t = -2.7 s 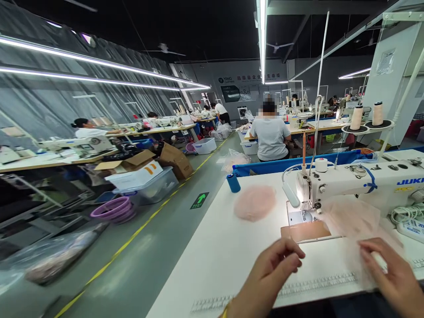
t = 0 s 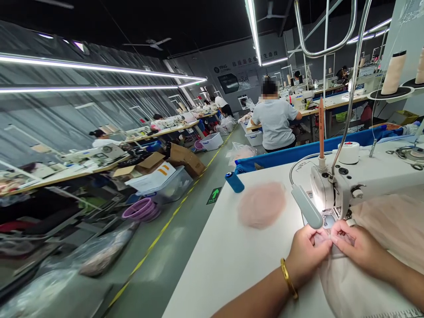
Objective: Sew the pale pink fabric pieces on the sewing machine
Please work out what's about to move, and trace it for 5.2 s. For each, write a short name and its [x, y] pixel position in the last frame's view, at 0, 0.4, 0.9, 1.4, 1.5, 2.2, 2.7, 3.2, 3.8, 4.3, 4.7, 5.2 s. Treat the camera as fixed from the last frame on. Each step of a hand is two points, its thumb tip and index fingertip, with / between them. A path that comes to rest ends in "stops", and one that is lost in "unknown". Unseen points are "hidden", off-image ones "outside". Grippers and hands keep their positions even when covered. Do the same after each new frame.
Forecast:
sheer pale pink fabric piece: [341, 269] [342, 271] [342, 270] [343, 271] [343, 271] [344, 270] [341, 263] [341, 260] [341, 257] [341, 255] [334, 245] [336, 229]
left hand: [335, 244]/[326, 242] [336, 246]/[327, 242] [334, 246]/[325, 243] [338, 248]/[328, 246] [338, 249]/[327, 246] [332, 245]/[328, 252] [330, 242]/[333, 248] [332, 247]/[332, 242] [334, 246]/[331, 234] [340, 260]/[329, 241] [324, 266]/[324, 262] [326, 244]/[330, 238]
right hand: [333, 236]/[336, 246] [333, 239]/[338, 249] [335, 241]/[339, 251] [336, 241]/[341, 250] [336, 241]/[341, 250] [336, 238]/[341, 247] [333, 230]/[336, 236] [340, 231]/[329, 233] [340, 228]/[327, 222] [342, 231]/[330, 225] [347, 266]/[339, 256] [344, 222]/[343, 231]

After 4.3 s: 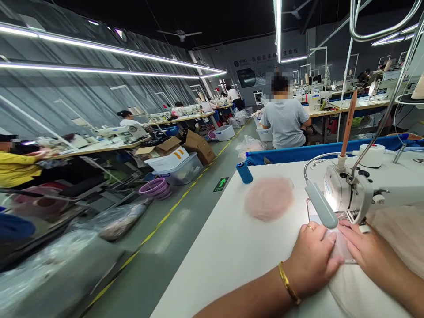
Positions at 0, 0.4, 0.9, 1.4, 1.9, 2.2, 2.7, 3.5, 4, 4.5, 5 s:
sheer pale pink fabric piece: [345, 261] [340, 250] [343, 234] [343, 229] [343, 234] [342, 250] [339, 247] [338, 235] [339, 244] stops
left hand: [344, 266]/[334, 245] [327, 269]/[327, 265] [330, 248]/[336, 242] [327, 238]/[339, 242] [343, 244]/[333, 249] [334, 262]/[338, 266] [328, 258]/[337, 261] [327, 237]/[336, 240] [327, 257]/[335, 259] [329, 246]/[331, 248] [329, 249]/[333, 254]
right hand: [349, 237]/[336, 229] [352, 274]/[343, 261] [354, 227]/[351, 237] [356, 224]/[352, 236] [353, 231]/[353, 246] [348, 263]/[360, 273] [347, 259]/[355, 267] [347, 238]/[338, 239] [348, 258]/[351, 266] [348, 252]/[338, 248] [351, 256]/[341, 253]

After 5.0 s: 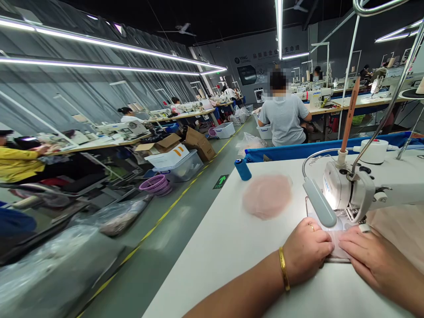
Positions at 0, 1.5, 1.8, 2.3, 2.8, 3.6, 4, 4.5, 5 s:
sheer pale pink fabric piece: [336, 241] [330, 227] [328, 238] [335, 249] [339, 250] [339, 251] [339, 249] [340, 247] [338, 245]
left hand: [327, 248]/[332, 253] [329, 234]/[324, 221] [335, 267]/[321, 253] [326, 248]/[323, 250] [330, 250]/[328, 244] [332, 253]/[332, 247] [333, 254]/[333, 247] [331, 250]/[330, 246] [332, 257]/[334, 256]
right hand: [350, 255]/[339, 252] [348, 239]/[335, 229] [352, 249]/[336, 238] [353, 250]/[345, 256] [356, 244]/[336, 236] [354, 243]/[335, 237] [354, 245]/[335, 237] [355, 243]/[337, 239] [353, 255]/[340, 257]

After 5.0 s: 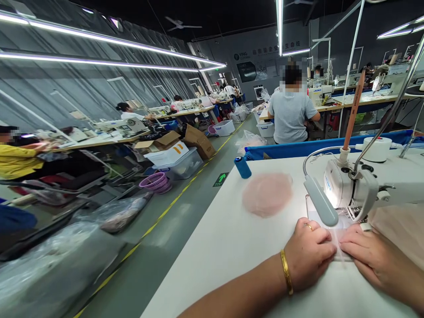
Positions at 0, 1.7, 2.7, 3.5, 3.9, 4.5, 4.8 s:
sheer pale pink fabric piece: [339, 244] [335, 239] [333, 226] [321, 270] [334, 277] [335, 265] [335, 264]
left hand: [332, 255]/[334, 254] [331, 256]/[335, 257] [326, 233]/[329, 227] [316, 254]/[308, 232] [321, 246]/[320, 248] [330, 249]/[338, 238] [327, 250]/[337, 241]

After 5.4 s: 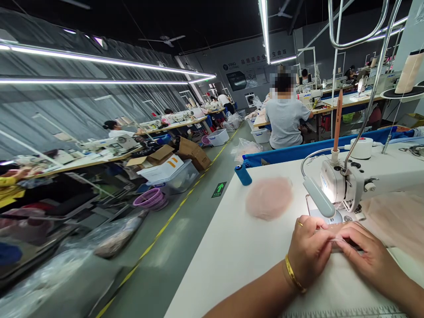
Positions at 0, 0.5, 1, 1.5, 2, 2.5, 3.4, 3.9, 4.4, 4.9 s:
sheer pale pink fabric piece: [338, 254] [342, 265] [341, 260] [340, 256] [343, 249] [344, 243] [346, 230] [344, 240] [341, 236] [340, 234]
left hand: [326, 239]/[335, 238] [336, 254]/[340, 255] [331, 240]/[328, 240] [335, 238]/[335, 243] [335, 237]/[334, 232] [337, 236]/[336, 228] [337, 231]/[333, 228] [333, 246]/[336, 247] [331, 237]/[333, 237] [331, 237]/[332, 238]
right hand: [339, 241]/[338, 247] [350, 255]/[351, 264] [338, 229]/[343, 236] [346, 239]/[334, 239] [345, 229]/[334, 226] [345, 226]/[333, 220] [352, 218]/[343, 216] [352, 255]/[353, 254] [349, 247]/[346, 242] [348, 247]/[341, 238]

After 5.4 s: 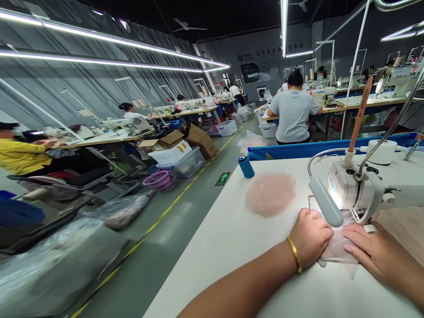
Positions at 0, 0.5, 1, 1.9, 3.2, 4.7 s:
sheer pale pink fabric piece: [339, 239] [335, 236] [331, 234] [329, 229] [319, 211] [269, 196]
left hand: [330, 235]/[331, 237] [330, 231]/[323, 222] [341, 279]/[326, 257] [338, 263]/[335, 257] [328, 227]/[327, 233] [251, 177]/[250, 185]
right hand: [348, 245]/[341, 238] [351, 246]/[341, 233] [349, 256]/[333, 243] [353, 248]/[341, 244] [350, 241]/[336, 231] [273, 166]/[278, 162]

